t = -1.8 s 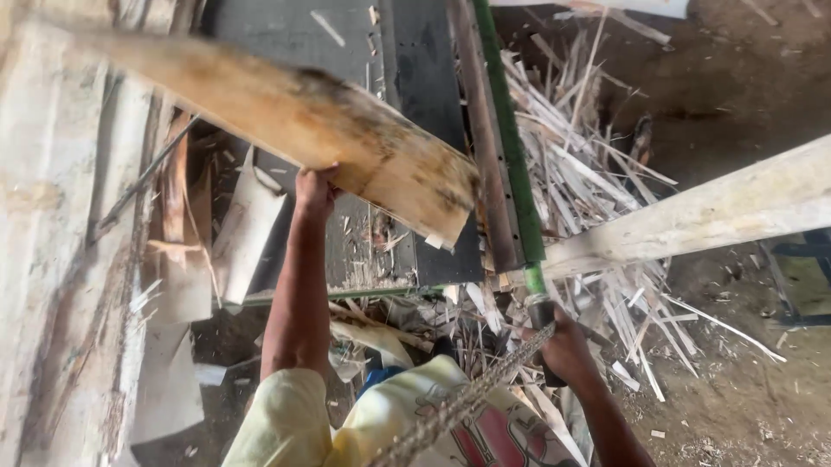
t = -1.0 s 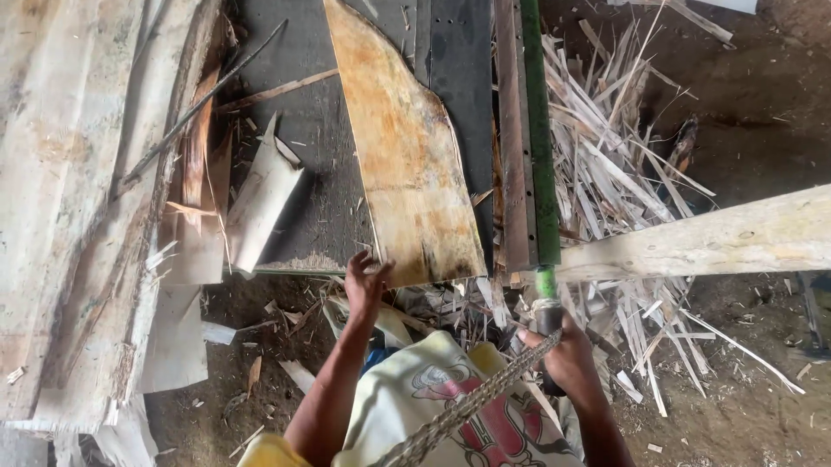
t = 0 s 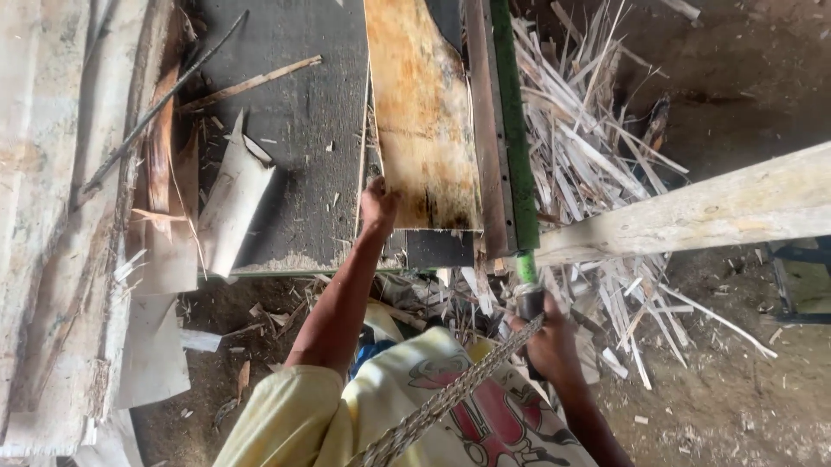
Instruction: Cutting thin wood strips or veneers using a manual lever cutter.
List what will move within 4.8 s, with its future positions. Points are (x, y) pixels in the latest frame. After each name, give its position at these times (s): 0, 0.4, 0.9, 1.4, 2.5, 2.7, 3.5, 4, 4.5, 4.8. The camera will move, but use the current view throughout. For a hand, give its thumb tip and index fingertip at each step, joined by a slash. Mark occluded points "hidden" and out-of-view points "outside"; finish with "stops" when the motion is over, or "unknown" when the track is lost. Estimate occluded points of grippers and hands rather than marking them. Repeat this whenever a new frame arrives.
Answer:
narrow orange-stained veneer piece: (421, 117) (432, 124) (432, 120) (435, 123) (384, 163) (382, 167) (319, 181) (319, 186) (300, 162) (322, 156)
green cutter lever with blade: (508, 145) (503, 149) (505, 155) (517, 154) (495, 158) (491, 160) (503, 160) (500, 163) (504, 169) (501, 176)
left hand: (400, 198)/(398, 182) (402, 198)/(403, 179) (401, 185)/(402, 171) (404, 185)/(405, 175) (303, 249)/(301, 230) (302, 246)/(301, 238) (247, 232)/(268, 230) (299, 225)/(308, 228) (288, 188)/(275, 195) (306, 182)/(299, 183)
right hand: (512, 317)/(526, 297) (507, 319)/(523, 296) (508, 317)/(527, 293) (529, 312)/(534, 300) (504, 316)/(517, 305) (500, 321)/(515, 310) (511, 323)/(526, 306) (510, 326)/(527, 306) (514, 332)/(529, 311) (504, 326)/(519, 308)

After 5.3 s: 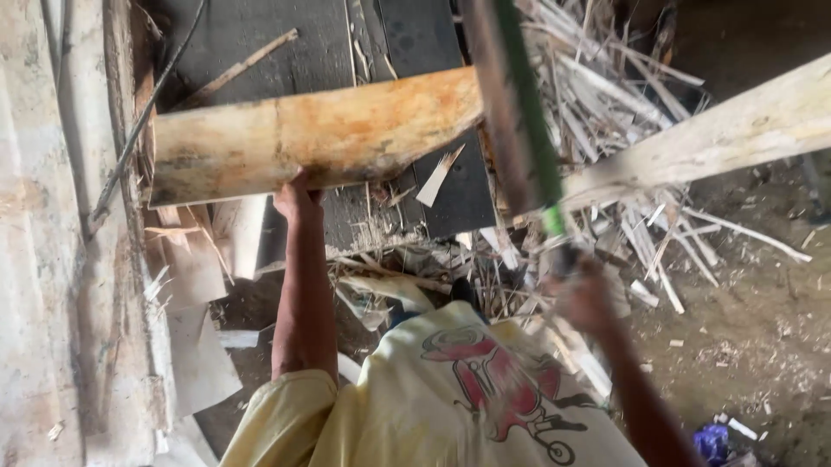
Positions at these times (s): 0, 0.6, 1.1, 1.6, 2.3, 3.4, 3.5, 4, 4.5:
narrow orange-stained veneer piece: (318, 136) (280, 98) (375, 118) (367, 122) (336, 169) (303, 159) (317, 146) (395, 94) (392, 100)
green cutter lever with blade: (517, 117) (515, 101) (502, 105) (499, 107) stops
thin wood sliver: hidden hidden hidden hidden hidden (385, 252) (425, 231) hidden hidden
left hand: (298, 162)/(299, 168) (255, 115)/(245, 110) (380, 218)/(358, 206) (382, 219)/(376, 213) (345, 323)/(346, 301) (343, 271)/(334, 258) (345, 253)/(337, 238) (407, 180)/(400, 180) (404, 190)/(398, 178)
right hand: (553, 270)/(556, 264) (544, 272)/(550, 267) (531, 272)/(542, 267) (539, 273)/(537, 261) (401, 110)/(398, 105) (414, 280)/(408, 274) (455, 277)/(448, 270) (523, 274)/(515, 263) (570, 273)/(533, 259)

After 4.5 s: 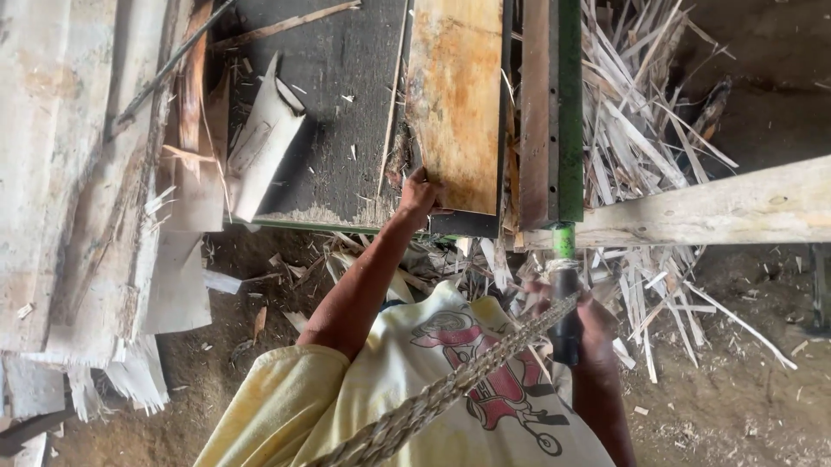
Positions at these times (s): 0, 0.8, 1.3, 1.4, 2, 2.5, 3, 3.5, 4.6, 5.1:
narrow orange-stained veneer piece: (457, 97) (455, 95) (451, 92) (447, 91) (439, 108) (453, 113) (464, 107) (463, 107) (461, 109) (454, 96)
green cutter lever with blade: (554, 127) (546, 122) (545, 123) (544, 124) (541, 131) (540, 132) (543, 133) (528, 134) (539, 128) (516, 122)
left hand: (443, 184)/(440, 172) (447, 187)/(443, 178) (439, 165)/(433, 152) (429, 166)/(427, 155) (432, 200)/(400, 169) (417, 187)/(411, 164) (419, 178)/(417, 156) (419, 175)/(415, 152) (422, 171)/(414, 146) (415, 172)/(411, 149)
right hand: (586, 298)/(552, 278) (534, 298)/(548, 276) (529, 297)/(541, 280) (528, 299)/(540, 280) (528, 296)/(542, 277) (529, 295)/(539, 282) (534, 294)/(543, 279) (522, 292)/(533, 281) (543, 292)/(558, 270) (509, 280)/(519, 271)

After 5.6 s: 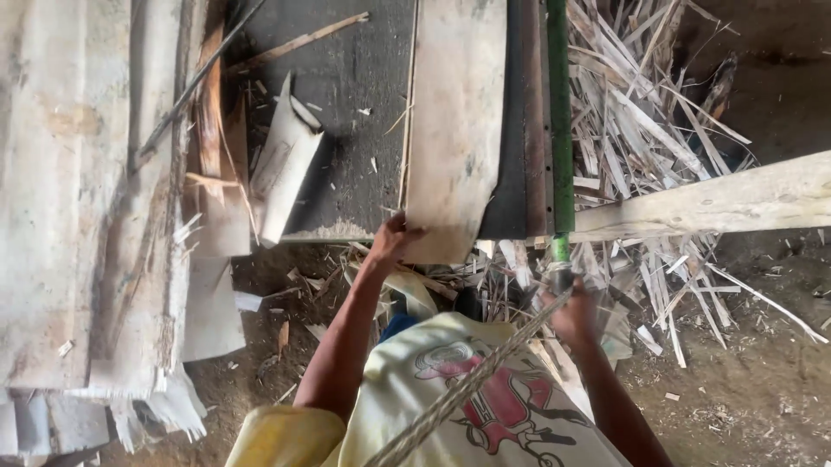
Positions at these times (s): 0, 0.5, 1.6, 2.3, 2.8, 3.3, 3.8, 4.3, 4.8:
narrow orange-stained veneer piece: (454, 123) (415, 137) hidden hidden hidden hidden hidden hidden hidden
green cutter lever with blade: (551, 132) (503, 146) hidden hidden hidden (429, 251) stops
large pale veneer sheet: (58, 156) (58, 156) (58, 156) (58, 156) (58, 156) (28, 275) (66, 233) (97, 238) (129, 233)
left hand: (423, 230)/(417, 214) (398, 241)/(398, 234) outside outside outside unknown
right hand: (542, 291)/(557, 278) (561, 285)/(552, 266) outside (265, 350)/(262, 338) (138, 325)/(155, 290) (159, 288)/(171, 274) (214, 253)/(250, 235) (228, 282)/(244, 270) (260, 297)/(275, 294)

